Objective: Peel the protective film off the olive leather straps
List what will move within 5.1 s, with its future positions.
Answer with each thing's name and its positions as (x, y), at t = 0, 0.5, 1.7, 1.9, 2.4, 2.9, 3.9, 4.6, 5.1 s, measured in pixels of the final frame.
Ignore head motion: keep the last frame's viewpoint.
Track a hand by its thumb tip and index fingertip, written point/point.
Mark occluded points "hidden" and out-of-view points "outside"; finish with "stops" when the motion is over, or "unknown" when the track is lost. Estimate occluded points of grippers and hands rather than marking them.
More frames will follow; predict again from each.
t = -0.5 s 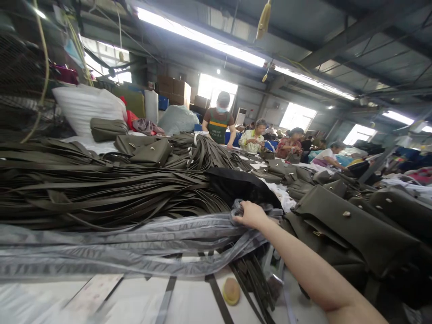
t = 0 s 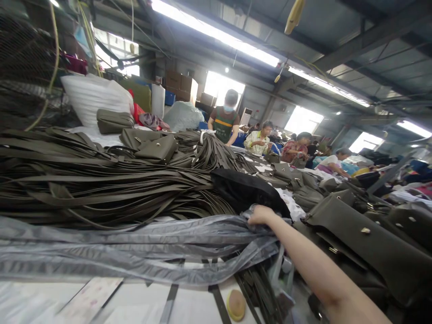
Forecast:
right hand: (248, 217)/(253, 217) (257, 196)/(259, 192) outside outside outside outside outside outside (295, 288)/(288, 289)

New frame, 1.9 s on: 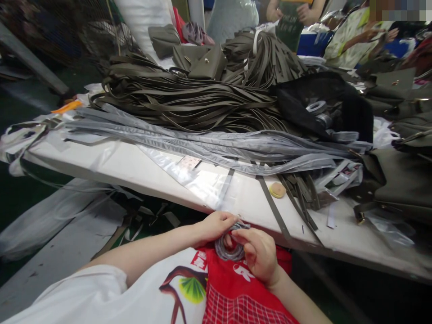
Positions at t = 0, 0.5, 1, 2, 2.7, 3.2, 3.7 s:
plastic-sleeved olive strap: (230, 243) (234, 247) (232, 247) (235, 249) (249, 223) (258, 229) (264, 222)
white paper band: (236, 229) (246, 220) (247, 229) (247, 233) (254, 216) (256, 230) (264, 224)
left hand: (243, 218)/(244, 230) (246, 233)/(241, 243) (246, 237)/(246, 241) (248, 238)/(242, 230) (262, 215)/(257, 211) (260, 231)/(260, 225) (269, 228)/(266, 218)
right hand: (247, 246)/(234, 232) (255, 216)/(245, 216) (254, 214)/(242, 223) (246, 236)/(242, 237) (264, 233)/(258, 209) (341, 188)/(331, 190) (325, 203)/(318, 211)

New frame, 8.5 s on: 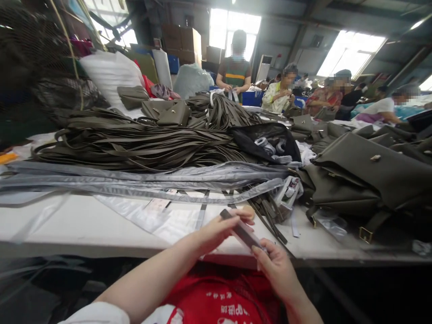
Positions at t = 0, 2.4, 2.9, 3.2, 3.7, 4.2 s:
plastic-sleeved olive strap: (242, 232) hidden outside (346, 310) (307, 269) (282, 268)

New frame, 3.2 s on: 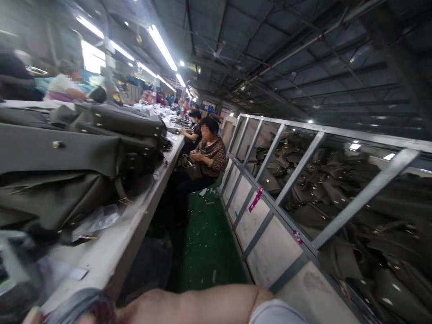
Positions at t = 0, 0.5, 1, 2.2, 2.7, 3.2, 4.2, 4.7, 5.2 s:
plastic-sleeved olive strap: (131, 289) outside outside outside outside outside outside hidden hidden
white paper band: hidden hidden hidden (65, 281) (70, 267) (98, 261) (85, 267) (75, 304) outside

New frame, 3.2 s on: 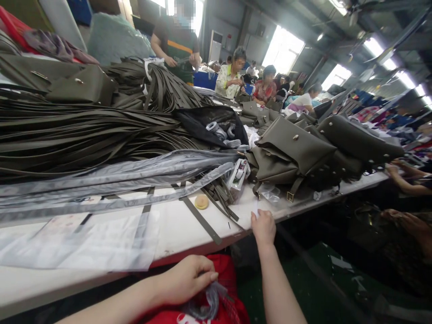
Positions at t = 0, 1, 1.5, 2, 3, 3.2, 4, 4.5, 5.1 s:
plastic-sleeved olive strap: (206, 302) (217, 291) hidden hidden (213, 292) (213, 295) (213, 312) (200, 310) (204, 307)
white paper band: (255, 210) (250, 206) (245, 221) (235, 253) (218, 297) (217, 296) (209, 293) (205, 291) (213, 274)
left hand: (218, 276)/(204, 286) (220, 275)/(207, 289) (286, 272)/(269, 272) (227, 278)/(212, 291) unknown
right hand: (254, 213)/(258, 211) (258, 214)/(254, 214) (352, 228)/(332, 229) (251, 250)/(237, 259) (212, 298)/(217, 292) (215, 282)/(216, 278) (222, 270)/(218, 280) (221, 272)/(218, 270) (217, 277)/(218, 287)

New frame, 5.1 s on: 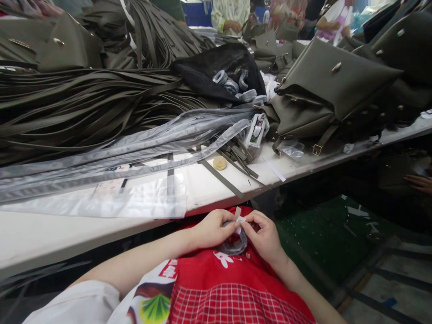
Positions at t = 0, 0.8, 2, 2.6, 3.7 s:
plastic-sleeved olive strap: (234, 240) (241, 238) (231, 195) (226, 183) (226, 177)
white paper band: (238, 219) (245, 228) (230, 200) (228, 187) (224, 177)
piece of clear tape: hidden hidden (254, 141) (249, 172) (228, 185)
left hand: (241, 224)/(235, 234) (246, 232)/(244, 224) (236, 202)/(233, 194) (233, 186)/(230, 179) (230, 173)/(228, 173)
right hand: (242, 221)/(243, 228) (247, 226)/(246, 232) (256, 136)/(253, 144) (257, 166)/(250, 169) (230, 187)/(227, 192)

